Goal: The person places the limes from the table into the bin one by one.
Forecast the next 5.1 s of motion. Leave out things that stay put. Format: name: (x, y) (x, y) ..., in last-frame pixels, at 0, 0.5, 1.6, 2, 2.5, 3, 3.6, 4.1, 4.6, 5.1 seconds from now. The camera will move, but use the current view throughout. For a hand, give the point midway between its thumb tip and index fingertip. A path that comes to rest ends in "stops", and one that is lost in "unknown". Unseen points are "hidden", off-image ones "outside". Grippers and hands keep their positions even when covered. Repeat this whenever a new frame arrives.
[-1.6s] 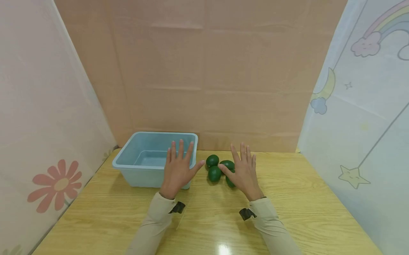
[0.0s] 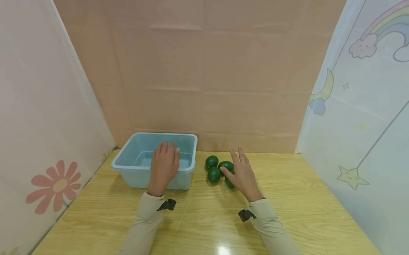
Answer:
left hand: (179, 147) (178, 147) (171, 146) (168, 145) (164, 144) (160, 143) (156, 143) (152, 143) (149, 143) (146, 143)

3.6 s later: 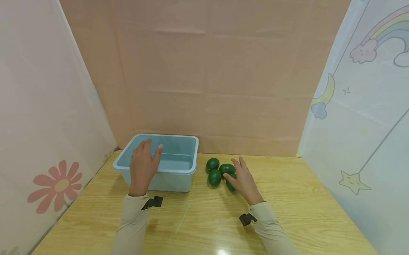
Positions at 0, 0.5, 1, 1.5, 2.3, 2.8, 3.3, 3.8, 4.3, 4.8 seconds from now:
left hand: (157, 144) (153, 144) (150, 144) (147, 144) (141, 144) (138, 146) (136, 148) (134, 150) (137, 152) (137, 153)
right hand: (232, 168) (232, 169) (232, 170) (231, 170) (231, 171) (231, 171) (232, 172) (232, 173) (233, 178) (235, 180)

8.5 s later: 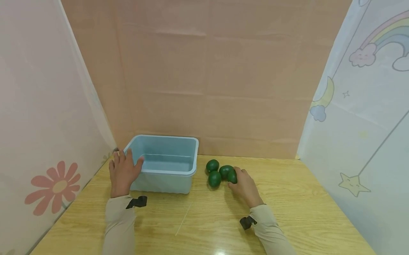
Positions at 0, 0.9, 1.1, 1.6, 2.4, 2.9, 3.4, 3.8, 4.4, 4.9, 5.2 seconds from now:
dark green lime: (233, 177) (231, 174) (231, 173) (230, 172) (230, 171) (228, 170) (227, 169) (227, 168) (228, 166) stops
right hand: (235, 178) (233, 173) (232, 173) (231, 172) (230, 171) (229, 170) (228, 169) (228, 168) (229, 165) stops

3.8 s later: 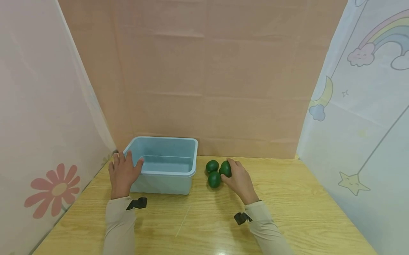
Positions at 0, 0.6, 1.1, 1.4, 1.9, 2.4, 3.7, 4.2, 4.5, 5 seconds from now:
dark green lime: (227, 169) (228, 166) (228, 165) (227, 165) (226, 163) (225, 163) (220, 161) (218, 160) stops
right hand: (228, 168) (229, 166) (228, 165) (228, 165) (227, 163) (225, 162) (221, 161) (219, 160) (217, 160) (215, 159)

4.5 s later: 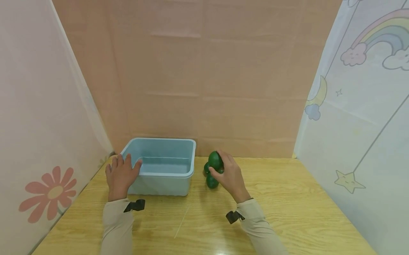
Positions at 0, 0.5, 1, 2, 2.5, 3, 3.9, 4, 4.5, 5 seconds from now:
dark green lime: (215, 160) (213, 159) (211, 159) (209, 159) (206, 159) (205, 159) (203, 159) stops
right hand: (215, 160) (213, 159) (211, 159) (209, 159) (206, 159) (205, 159) (203, 158) stops

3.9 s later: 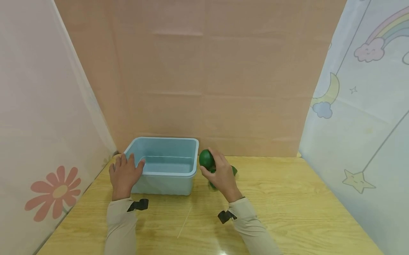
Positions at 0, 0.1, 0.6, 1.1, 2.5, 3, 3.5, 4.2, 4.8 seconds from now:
dark green lime: (206, 159) (206, 159) (206, 159) (205, 159) (201, 159) (198, 158) (193, 159) (189, 159) (186, 160)
right hand: (207, 158) (206, 158) (205, 158) (205, 158) (201, 159) (197, 159) (193, 159) (188, 159) (186, 160)

